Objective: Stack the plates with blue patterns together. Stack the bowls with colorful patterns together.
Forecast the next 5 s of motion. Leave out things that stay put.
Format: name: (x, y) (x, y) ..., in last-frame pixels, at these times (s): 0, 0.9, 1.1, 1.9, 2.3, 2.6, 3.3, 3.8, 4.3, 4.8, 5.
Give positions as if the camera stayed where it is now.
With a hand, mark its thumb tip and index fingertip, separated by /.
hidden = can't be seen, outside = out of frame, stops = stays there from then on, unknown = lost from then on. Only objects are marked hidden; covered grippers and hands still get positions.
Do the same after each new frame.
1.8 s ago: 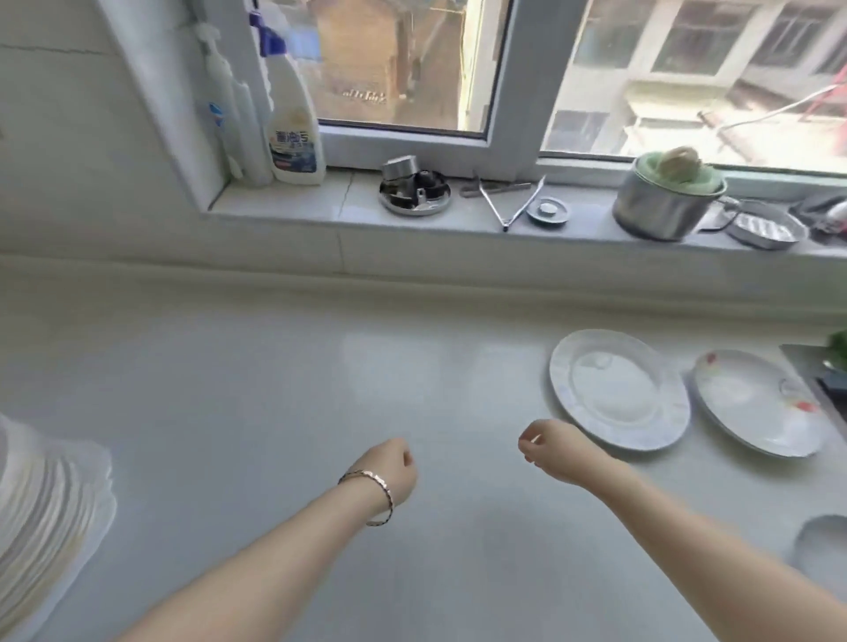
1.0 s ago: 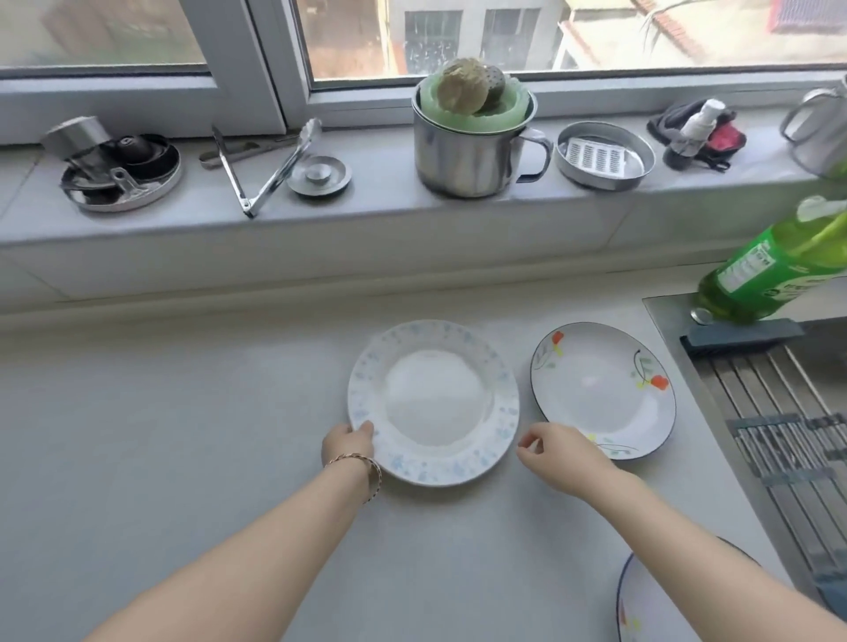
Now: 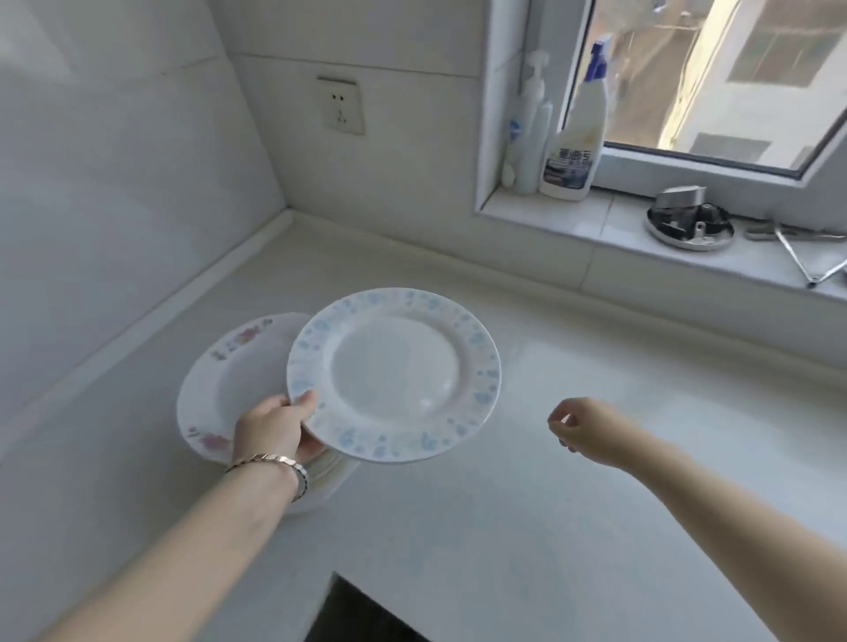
white plate with blue patterned rim: (393, 373) (275, 383) (281, 384) (274, 382) (267, 371) stops
shallow bowl with orange flowers: outside outside outside outside outside outside outside outside outside (461, 404) (349, 360)
left hand: (314, 394)/(311, 401) (184, 403)/(178, 425) (191, 410)/(161, 418) (328, 408)/(330, 417) (372, 442)/(387, 395) (559, 454)/(552, 452) outside (821, 536)/(825, 552) (611, 511)/(611, 526) (305, 512)/(311, 529) (244, 511)/(248, 522)
right hand: (554, 424)/(550, 430) (432, 404)/(428, 415) (433, 414)/(428, 424) (445, 428)/(441, 438) (489, 446)/(484, 456) (639, 490)/(632, 497) outside outside outside (535, 410)/(522, 401) (422, 365)/(414, 359)

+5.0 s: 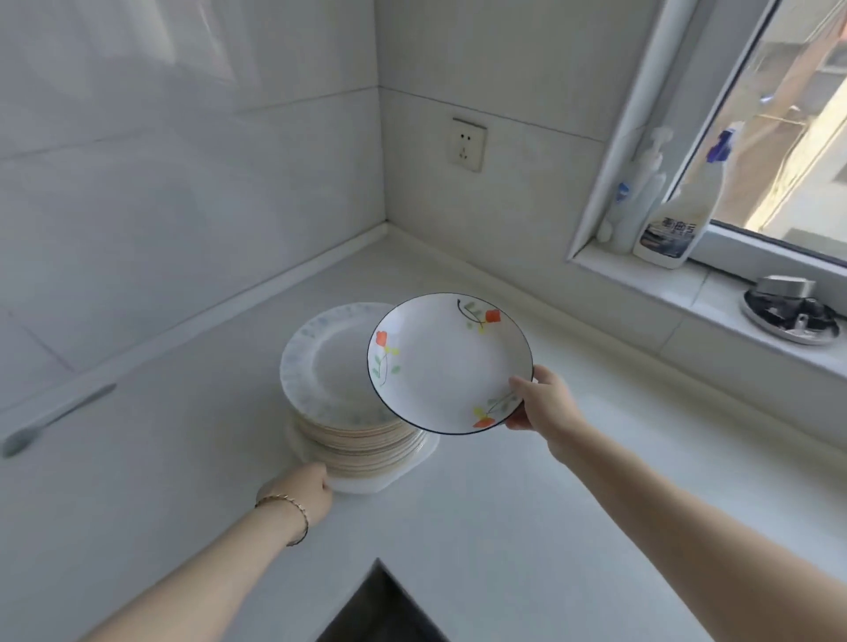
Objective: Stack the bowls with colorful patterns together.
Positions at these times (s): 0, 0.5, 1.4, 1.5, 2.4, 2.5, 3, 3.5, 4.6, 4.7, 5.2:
shallow bowl with orange flowers: (450, 363) (335, 331) (381, 344) stops
shallow bowl with orange flowers: outside outside outside outside outside outside outside outside (355, 326) (356, 333) (357, 346)
left hand: (318, 476)/(320, 487) (275, 459)/(284, 469) (397, 490)/(399, 503) (451, 495)/(454, 511) outside outside outside (827, 610)/outside (314, 361)/(321, 361) (317, 366)/(320, 365) (307, 377)/(304, 398)
right hand: (513, 384)/(505, 376) (413, 371)/(408, 364) (529, 452)/(525, 460) (596, 497)/(591, 505) outside outside outside outside (505, 380)/(500, 391) (508, 380)/(503, 392) (497, 399)/(491, 408)

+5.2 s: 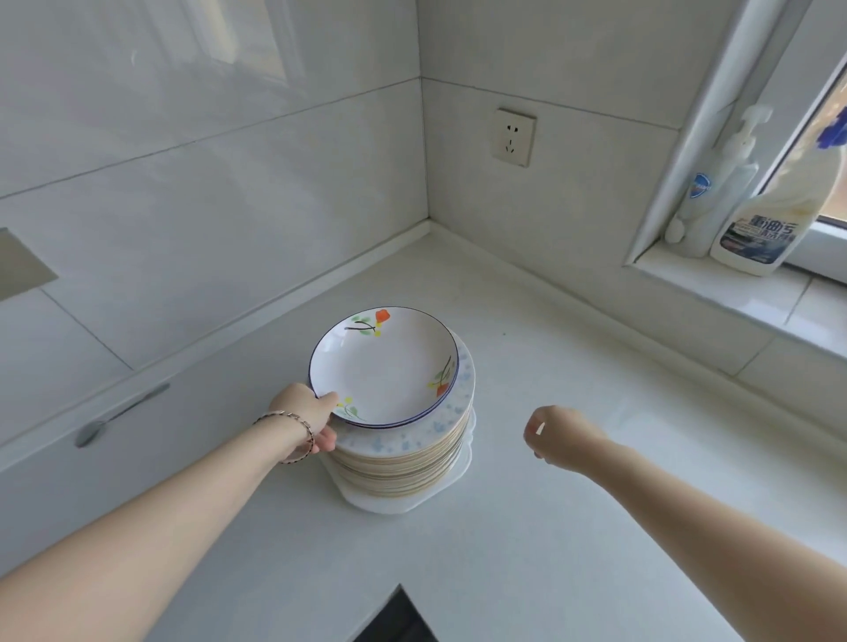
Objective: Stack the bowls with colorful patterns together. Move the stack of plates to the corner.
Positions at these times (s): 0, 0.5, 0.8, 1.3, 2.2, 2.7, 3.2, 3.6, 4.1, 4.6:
white plate with blue patterned rim: (400, 439) (400, 439) (400, 439) (400, 439) (416, 286) (424, 250) (426, 250) (417, 230) stops
shallow bowl with orange flowers: (388, 424) hidden hidden hidden (415, 273) (424, 239) (427, 242) (420, 227) (421, 239) (422, 232)
shallow bowl with orange flowers: (384, 365) (388, 366) (388, 366) (388, 366) (418, 238) (428, 207) (430, 209) (421, 197) (423, 205) (420, 195)
stack of plates: (398, 474) (398, 474) (398, 474) (398, 474) (412, 312) (420, 278) (421, 278) (418, 263) stops
left hand: (331, 397)/(327, 421) (285, 424)/(294, 434) (328, 465)/(337, 464) (329, 459)/(334, 456) (372, 320)/(373, 315) (388, 294)/(389, 289) (391, 292)/(390, 290) (370, 202)/(351, 197) (385, 210)/(376, 189) (397, 195)/(379, 180)
right hand: (535, 430)/(528, 438) (496, 453)/(487, 461) (474, 467)/(464, 473) (466, 456)/(451, 447) (461, 315)/(462, 318) (472, 278)/(475, 279) (464, 291)/(464, 294) (488, 205)/(496, 202) (457, 217)/(465, 199) (460, 214)/(470, 209)

